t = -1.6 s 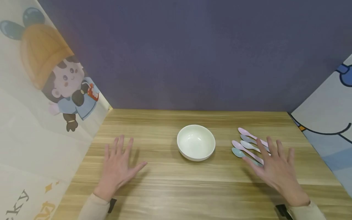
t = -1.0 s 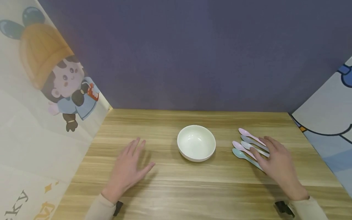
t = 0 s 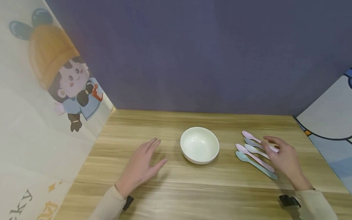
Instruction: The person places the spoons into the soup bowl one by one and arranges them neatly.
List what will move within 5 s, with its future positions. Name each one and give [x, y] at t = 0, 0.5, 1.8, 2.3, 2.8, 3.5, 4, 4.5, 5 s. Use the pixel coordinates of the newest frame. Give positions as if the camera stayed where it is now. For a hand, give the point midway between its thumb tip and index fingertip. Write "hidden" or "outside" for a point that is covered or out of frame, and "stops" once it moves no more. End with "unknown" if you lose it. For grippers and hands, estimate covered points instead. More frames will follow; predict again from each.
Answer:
left hand: [164, 151] [171, 150] [182, 149] [185, 149] [188, 148] stops

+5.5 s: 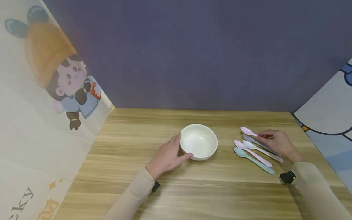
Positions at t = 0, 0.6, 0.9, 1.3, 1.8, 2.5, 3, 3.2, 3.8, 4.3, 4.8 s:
pink plastic spoon: [257, 136] [255, 136] [252, 135] [248, 136] [244, 136] [239, 137] [235, 138] [233, 138] [230, 140] [225, 141] [221, 143]
right hand: [260, 137] [256, 137] [254, 137] [251, 137] [246, 138] [240, 140] [236, 142] [235, 142] [231, 142] [226, 144] [221, 145]

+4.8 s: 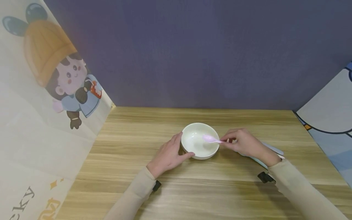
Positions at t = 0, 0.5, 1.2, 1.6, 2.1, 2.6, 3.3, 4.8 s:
pink plastic spoon: [222, 142] [219, 142] [213, 142] [213, 143] [208, 143] stops
right hand: [222, 145] [219, 144] [215, 145] [214, 144] [215, 144] [216, 143] [221, 139] [236, 137]

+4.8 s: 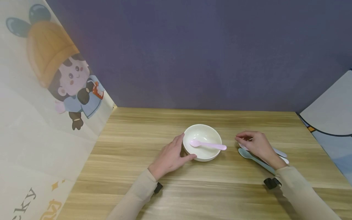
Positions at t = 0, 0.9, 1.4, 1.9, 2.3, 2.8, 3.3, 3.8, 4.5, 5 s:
gray-blue plastic spoon: [277, 152] [277, 152] [277, 152] [277, 152] [277, 152] [277, 152] [264, 144] stops
right hand: [239, 138] [248, 140] [256, 140] [261, 141] [263, 142] stops

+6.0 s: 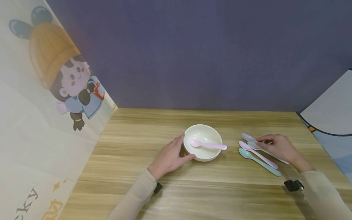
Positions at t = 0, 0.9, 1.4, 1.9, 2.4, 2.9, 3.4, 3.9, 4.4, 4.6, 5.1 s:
gray-blue plastic spoon: [259, 142] [254, 142] [251, 141] [249, 141] [248, 140] [244, 139] [241, 138] [235, 137] [230, 137] [228, 137] [224, 137]
right hand: [260, 143] [254, 142] [252, 142] [251, 143] [249, 142] [245, 141] [241, 140] [234, 139] [229, 138] [228, 139] [223, 138]

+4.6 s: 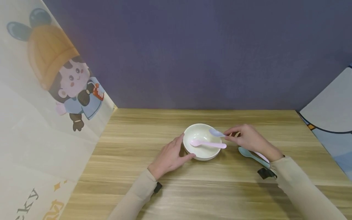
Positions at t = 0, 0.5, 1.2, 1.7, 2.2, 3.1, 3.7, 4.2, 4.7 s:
gray-blue plastic spoon: [228, 136] [224, 136] [219, 136] [214, 138] [210, 141] [208, 142] [210, 140] stops
right hand: [227, 138] [223, 137] [218, 138] [213, 140] [208, 142] [207, 143] [211, 140] [219, 137] [225, 129]

